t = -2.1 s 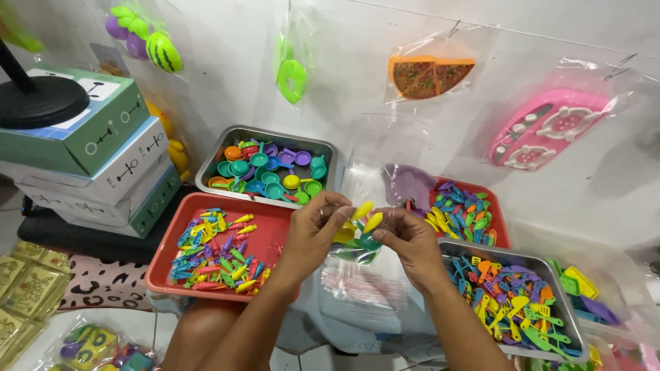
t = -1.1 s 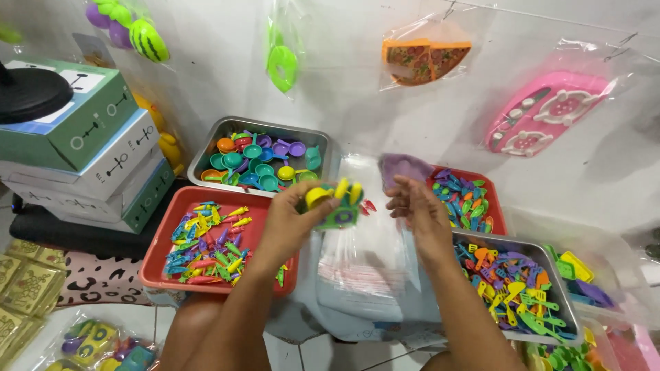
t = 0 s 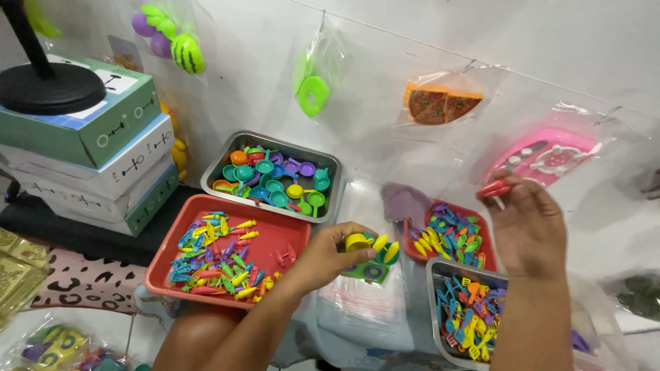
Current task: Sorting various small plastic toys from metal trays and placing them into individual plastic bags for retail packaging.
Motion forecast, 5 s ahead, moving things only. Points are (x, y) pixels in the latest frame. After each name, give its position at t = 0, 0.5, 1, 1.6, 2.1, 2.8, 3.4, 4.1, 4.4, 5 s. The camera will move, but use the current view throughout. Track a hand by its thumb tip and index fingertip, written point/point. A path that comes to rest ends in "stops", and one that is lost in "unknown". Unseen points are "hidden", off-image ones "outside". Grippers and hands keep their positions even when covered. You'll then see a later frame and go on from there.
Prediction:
clear bag with green toy stove set: (371, 256) (383, 263) (381, 262) (376, 253) (368, 256) (372, 258) (371, 256) (387, 260) (382, 250) (383, 246)
left hand: (371, 256)/(376, 243) (377, 270)/(382, 253) (384, 261)/(383, 244) (373, 235)/(378, 224) (368, 228)/(371, 220) (366, 238)/(360, 207) (362, 237)/(354, 200) (374, 254)/(375, 241) (366, 235)/(368, 229) (382, 259)/(375, 222)
right hand: (521, 191)/(516, 185) (454, 176)/(450, 166) (492, 146)/(486, 117) (395, 241)/(392, 235) (402, 238)/(398, 232) (406, 239)/(405, 231) (404, 250)/(411, 223) (421, 235)/(417, 225) (387, 254)/(390, 239) (394, 242)/(394, 237)

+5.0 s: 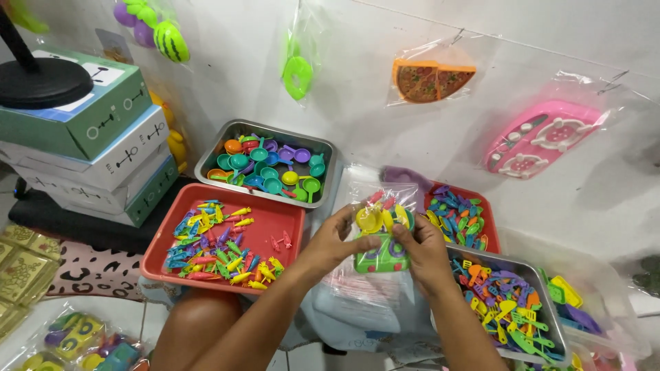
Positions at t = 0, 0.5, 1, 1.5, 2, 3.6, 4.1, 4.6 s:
clear bag with green toy stove set: (383, 233) (363, 236) (362, 223) (368, 230) (374, 217) outside outside outside
left hand: (381, 246)/(373, 209) (363, 223)/(372, 206) (368, 222)/(378, 200) (374, 228)/(373, 193) (372, 236)/(362, 195) outside outside outside
right hand: (394, 228)/(394, 223) (363, 240)/(371, 195) (366, 243)/(363, 201) (389, 263)/(403, 192) (389, 228)/(391, 221) unknown

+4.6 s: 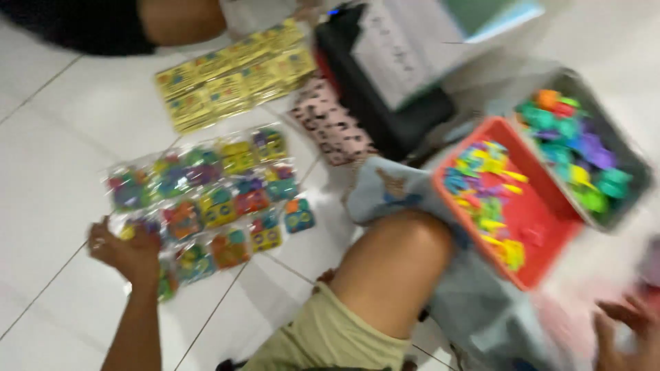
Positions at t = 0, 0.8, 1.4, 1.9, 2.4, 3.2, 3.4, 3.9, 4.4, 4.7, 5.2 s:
purple cleaning cloth: (650, 266) (650, 266) (650, 266) (650, 266) (650, 266) outside (651, 220) outside outside outside outside
left hand: (142, 225)/(112, 217) (568, 296)/(589, 277) (534, 266)/(546, 257) (530, 262)/(542, 253) (550, 274)/(573, 265) outside outside outside outside outside outside
right hand: (592, 320)/(626, 300) outside outside outside outside outside (655, 240)/outside outside outside outside outside

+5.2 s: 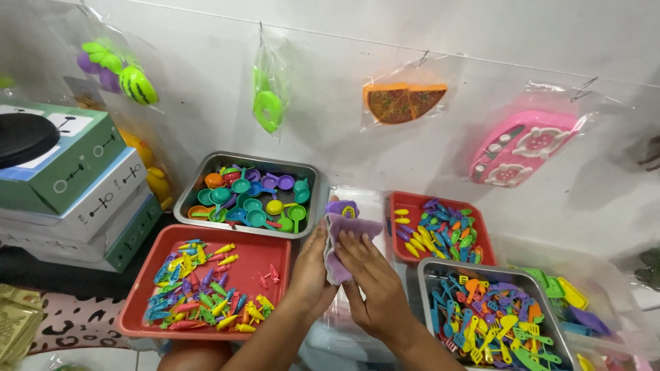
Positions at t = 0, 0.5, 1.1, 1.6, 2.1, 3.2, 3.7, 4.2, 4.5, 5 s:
purple toy stove with yellow burners: (341, 225) (346, 235) (335, 222) (358, 252) (348, 235) (343, 245) (327, 243) (332, 247) (338, 251) (336, 242)
purple cleaning cloth: (346, 243) (363, 248) (353, 256) (377, 232) (367, 242) (372, 253) (376, 250) (342, 249) (351, 250) (343, 256)
left hand: (321, 229)/(338, 218) (334, 231)/(353, 215) (308, 218)/(335, 201) (345, 238)/(370, 234) (333, 230)/(357, 216) (325, 231)/(336, 208) (330, 229)/(335, 208) (316, 219)/(347, 207) stops
right hand: (343, 275)/(338, 243) (360, 267)/(353, 246) (356, 284)/(346, 262) (374, 256)/(375, 220) (373, 264)/(365, 230) (371, 256)/(368, 234) (396, 245)/(389, 237) (358, 273)/(345, 236) (357, 271)/(345, 243) (346, 272)/(339, 252)

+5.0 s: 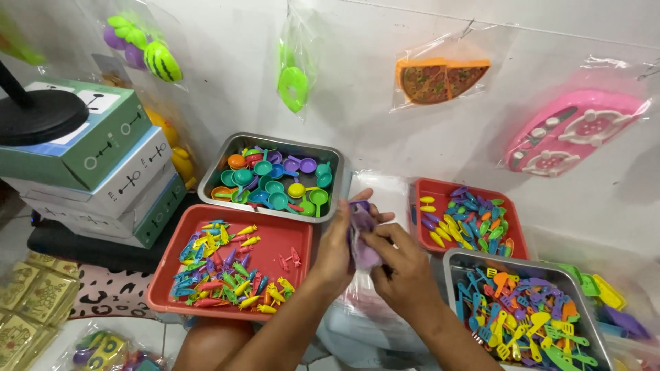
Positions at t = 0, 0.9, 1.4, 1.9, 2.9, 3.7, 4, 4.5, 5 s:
purple toy stove with yellow burners: (358, 227) (363, 251) (361, 228) (351, 222) (353, 229) (366, 234) (387, 215) (360, 219) (353, 219)
purple cleaning cloth: (364, 241) (377, 226) (401, 227) (368, 249) (374, 237) (400, 262) (431, 244) (388, 215) (393, 221)
left hand: (340, 203)/(370, 192) (355, 213)/(380, 197) (340, 202)/(367, 187) (327, 197)/(355, 180) (333, 201)/(364, 183) (341, 203)/(356, 196) (374, 218)/(373, 213) (369, 222)/(374, 211) (357, 220)/(382, 222)
right hand: (368, 257)/(361, 237) (384, 253)/(372, 220) (408, 239)/(398, 215) (386, 269)/(367, 240) (383, 260)/(368, 228) (379, 261)/(381, 234) (412, 224)/(419, 218) (389, 244)/(391, 206) (380, 250)/(377, 216)

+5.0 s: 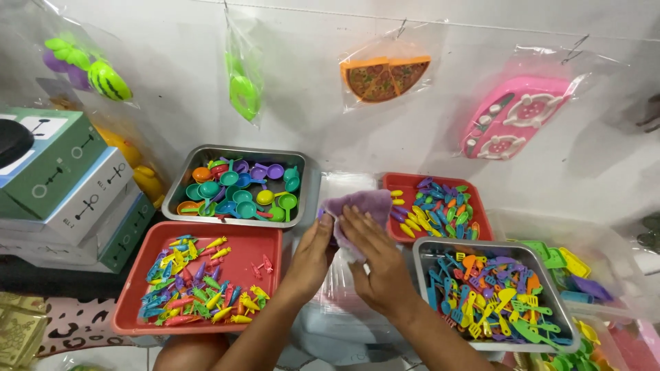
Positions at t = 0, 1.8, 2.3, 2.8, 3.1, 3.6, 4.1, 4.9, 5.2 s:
purple toy stove with yellow burners: (326, 218) (345, 256) (345, 256) (345, 256) (345, 256) hidden hidden hidden hidden
purple cleaning cloth: (361, 217) hidden hidden (305, 216) (313, 211) (350, 215) (345, 247) (359, 244) (345, 249)
small yellow toy pot: hidden hidden hidden (616, 315) (420, 221) (381, 220) (364, 237) (363, 233) (351, 245)
right hand: (350, 247)/(345, 213) (605, 362)/(613, 356) (556, 349)/(568, 347) (631, 325)/(618, 301) (429, 236)/(418, 203) (379, 235)/(371, 210) (366, 248)/(367, 231) (354, 255)/(357, 220) (345, 263)/(341, 230)

